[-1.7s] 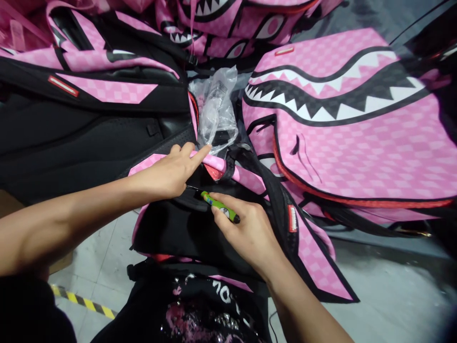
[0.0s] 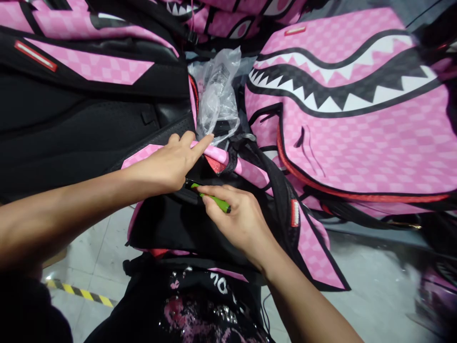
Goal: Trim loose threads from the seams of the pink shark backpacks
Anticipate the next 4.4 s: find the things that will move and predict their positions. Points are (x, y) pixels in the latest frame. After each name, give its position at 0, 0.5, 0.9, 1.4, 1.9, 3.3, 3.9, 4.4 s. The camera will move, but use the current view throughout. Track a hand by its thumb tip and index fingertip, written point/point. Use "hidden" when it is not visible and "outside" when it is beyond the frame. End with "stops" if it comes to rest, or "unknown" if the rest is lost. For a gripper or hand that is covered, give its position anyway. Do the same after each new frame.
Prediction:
green pen-shaped tool: (213, 198) (208, 198) (220, 202) (219, 201) (217, 199) (214, 140) (235, 118) (321, 79)
pink shark backpack: (214, 221) (215, 220) (215, 221) (215, 219) (213, 220) (211, 210) (207, 215) (203, 235)
small black bottle: hidden hidden hidden hidden hidden hidden (225, 126) (232, 119)
left hand: (181, 173)/(212, 136) (181, 173)/(211, 136) (181, 173)/(211, 137) (180, 172)/(210, 137) (178, 171)/(210, 137) (168, 185)/(206, 147) (169, 178)/(206, 144) (205, 154)/(209, 120)
right hand: (207, 198)/(195, 190) (207, 197)/(196, 189) (212, 198)/(200, 189) (208, 196)/(197, 188) (210, 197)/(199, 190) (217, 137)/(214, 132) (225, 129)/(230, 126) (250, 103)/(262, 114)

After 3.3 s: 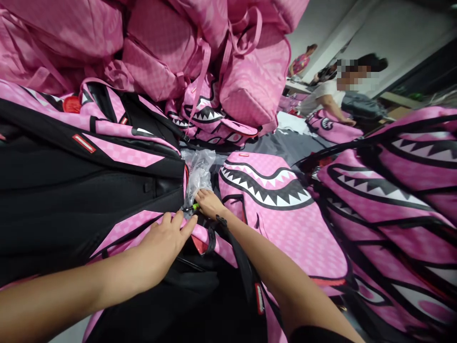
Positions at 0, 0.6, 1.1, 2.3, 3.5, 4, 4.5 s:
green pen-shaped tool: (195, 208) (212, 195) (264, 209) (173, 271) (316, 309) (310, 279) (304, 253)
pink shark backpack: (193, 291) (190, 299) (193, 332) (182, 320) (189, 327) outside (403, 216)
small black bottle: hidden (205, 199) (219, 215) hidden hidden hidden hidden
left hand: (152, 255)/(193, 220) (156, 248)/(193, 218) (201, 240)/(203, 212) (149, 273)/(143, 241) (148, 269)/(141, 234) (227, 338)/(179, 239) (259, 210)/(249, 210)
right hand: (198, 206)/(196, 200) (205, 202)/(209, 199) (231, 211)/(235, 213) (186, 270)/(177, 268) (292, 309)/(283, 296) unknown

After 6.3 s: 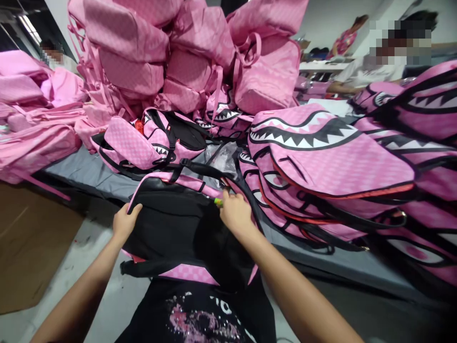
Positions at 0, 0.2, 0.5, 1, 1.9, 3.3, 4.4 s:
green pen-shaped tool: (218, 202) (242, 207) (261, 240) (259, 246) (270, 208) (264, 224) (264, 216)
pink shark backpack: (189, 229) (193, 220) (214, 224) (213, 222) (211, 204) (206, 202) (204, 202)
left hand: (140, 205)/(137, 210) (138, 191)/(132, 192) (198, 180)/(195, 167) (238, 212)/(229, 201) (237, 216)/(231, 207) stops
right hand: (224, 203)/(223, 195) (245, 211)/(243, 210) (261, 246)/(263, 248) (258, 244)/(261, 248) (269, 199)/(254, 197) (247, 216)/(249, 214) (250, 211)/(252, 211)

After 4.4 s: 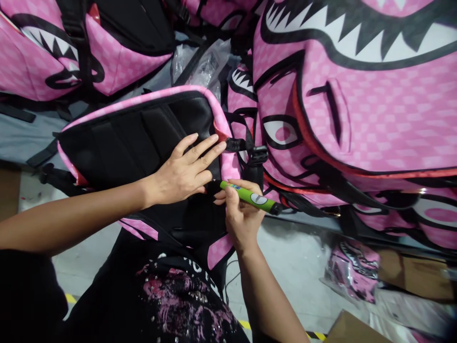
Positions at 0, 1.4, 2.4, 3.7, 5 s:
green pen-shaped tool: (248, 196) (252, 190) (249, 193) (263, 202) (226, 216)
pink shark backpack: (157, 171) (155, 154) (152, 158) (158, 170) (180, 216)
left hand: (207, 186)/(201, 177) (206, 184)/(201, 183) (206, 182)/(203, 182) (193, 176)/(190, 161) (207, 159)/(235, 117)
right hand: (228, 186)/(231, 184) (226, 183)/(226, 183) (227, 182)/(230, 179) (239, 189)/(240, 185) (210, 208)/(208, 192)

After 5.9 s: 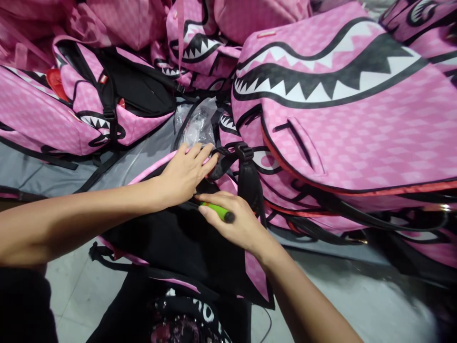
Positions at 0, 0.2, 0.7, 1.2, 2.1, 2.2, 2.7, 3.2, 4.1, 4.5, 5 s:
green pen-shaped tool: (217, 211) (226, 219) (228, 217) (231, 212) (224, 213) (223, 212) (221, 212) (223, 213) (225, 213) (225, 212) (214, 208)
left hand: (200, 184)/(219, 155) (199, 185)/(218, 155) (202, 194)/(235, 155) (209, 189)/(235, 154) (212, 182)/(233, 155) (212, 182)/(232, 155) (210, 180)/(230, 156) (210, 180)/(231, 156) (211, 179)/(230, 155) (211, 179)/(230, 156) (191, 184)/(221, 148)
right hand: (205, 210)/(198, 203) (212, 214)/(202, 205) (214, 213)/(206, 203) (220, 214)/(211, 205) (214, 210)/(205, 202) (215, 211)/(206, 203) (213, 208)/(208, 202) (211, 207)/(207, 201) (212, 208)/(208, 200) (213, 208)/(208, 201) (205, 206)/(201, 196)

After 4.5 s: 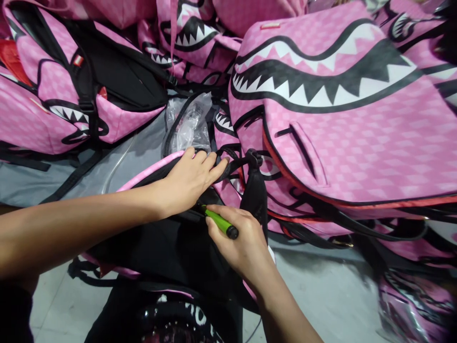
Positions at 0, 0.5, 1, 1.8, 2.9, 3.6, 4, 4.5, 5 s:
green pen-shaped tool: (221, 222) (210, 218) (198, 213) (197, 212) (185, 203) (190, 205) (189, 202) (190, 202) (193, 203)
pink shark backpack: (175, 238) (179, 238) (187, 244) (198, 241) (190, 240) (187, 239) (190, 239) (188, 239) (182, 236)
left hand: (205, 184)/(226, 159) (183, 189)/(216, 151) (168, 189)/(210, 154) (154, 178)/(201, 144) (163, 180)/(198, 146) (162, 178)/(197, 148) (164, 178)/(198, 149) (167, 179)/(198, 149) (163, 176)/(196, 148)
right hand: (208, 217)/(203, 209) (200, 216)/(196, 205) (189, 211)/(186, 200) (188, 211)/(184, 199) (177, 202)/(171, 191) (181, 202)/(176, 192) stops

